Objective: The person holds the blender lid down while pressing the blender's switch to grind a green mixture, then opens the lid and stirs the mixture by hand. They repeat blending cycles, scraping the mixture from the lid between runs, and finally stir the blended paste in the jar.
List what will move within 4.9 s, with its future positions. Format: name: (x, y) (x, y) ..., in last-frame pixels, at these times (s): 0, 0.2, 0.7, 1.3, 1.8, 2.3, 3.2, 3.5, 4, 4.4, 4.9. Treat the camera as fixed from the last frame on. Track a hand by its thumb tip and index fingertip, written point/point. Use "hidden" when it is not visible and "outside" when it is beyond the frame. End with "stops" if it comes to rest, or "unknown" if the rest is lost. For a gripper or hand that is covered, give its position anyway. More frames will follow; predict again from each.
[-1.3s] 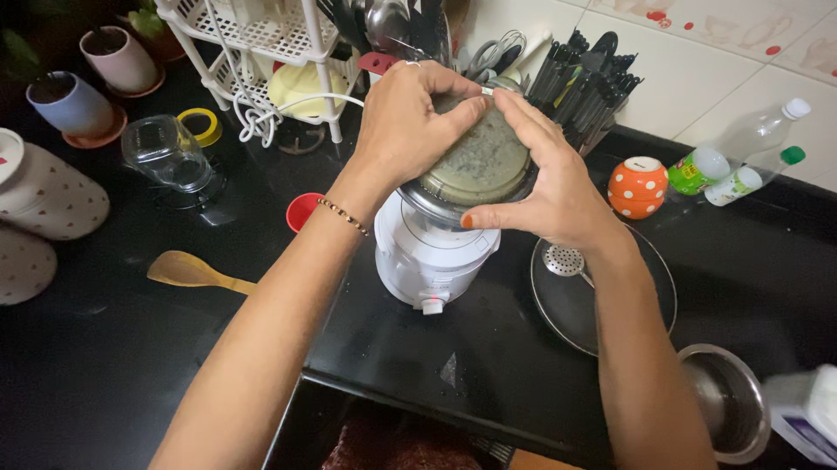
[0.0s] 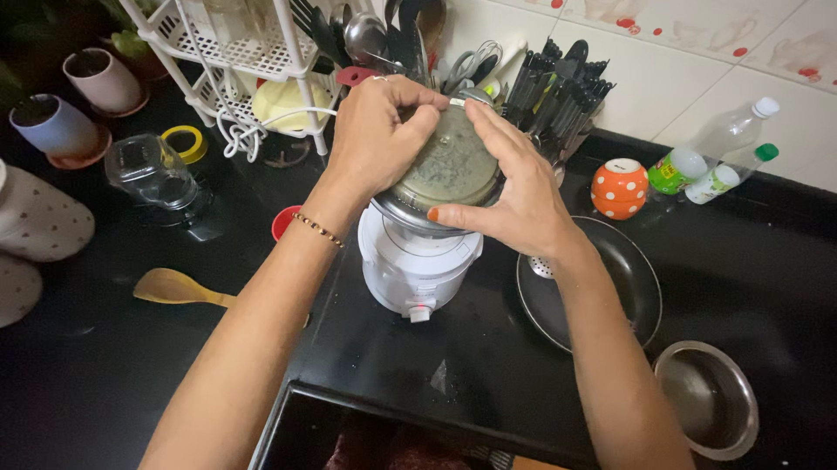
round clear blender lid: (445, 161) (444, 165) (454, 168) (453, 167) (456, 165) (457, 165) (453, 167) (451, 164) (440, 117) (425, 89) (416, 77)
left hand: (429, 113)/(437, 105) (452, 131)/(451, 106) (485, 192)/(472, 113) (492, 191)/(462, 106) (490, 188)/(463, 104) (489, 187)/(463, 100) (491, 169)/(467, 108) (477, 224)/(467, 102) (469, 167)/(464, 58) (449, 74)/(463, 47) (424, 20)/(450, 57)
right hand: (438, 220)/(473, 107) (440, 218)/(477, 108) (430, 328)/(445, 332) (407, 322)/(419, 330) (411, 327)/(428, 339) (411, 319)/(424, 327) (529, 179)/(528, 146) (511, 190)/(510, 159) (536, 151)/(518, 134) (492, 140)/(444, 136) (483, 180)/(475, 184)

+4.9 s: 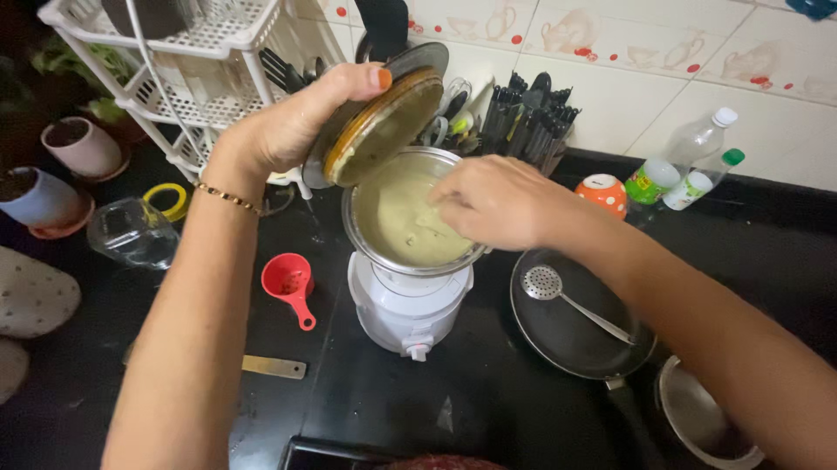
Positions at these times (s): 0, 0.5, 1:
round clear blender lid: (377, 120) (352, 105) (366, 113)
left hand: (374, 71)/(408, 98) (302, 36)/(380, 52) (344, 54)/(390, 82)
right hand: (454, 206)/(448, 210) (434, 244)/(433, 249) (412, 239)/(402, 221)

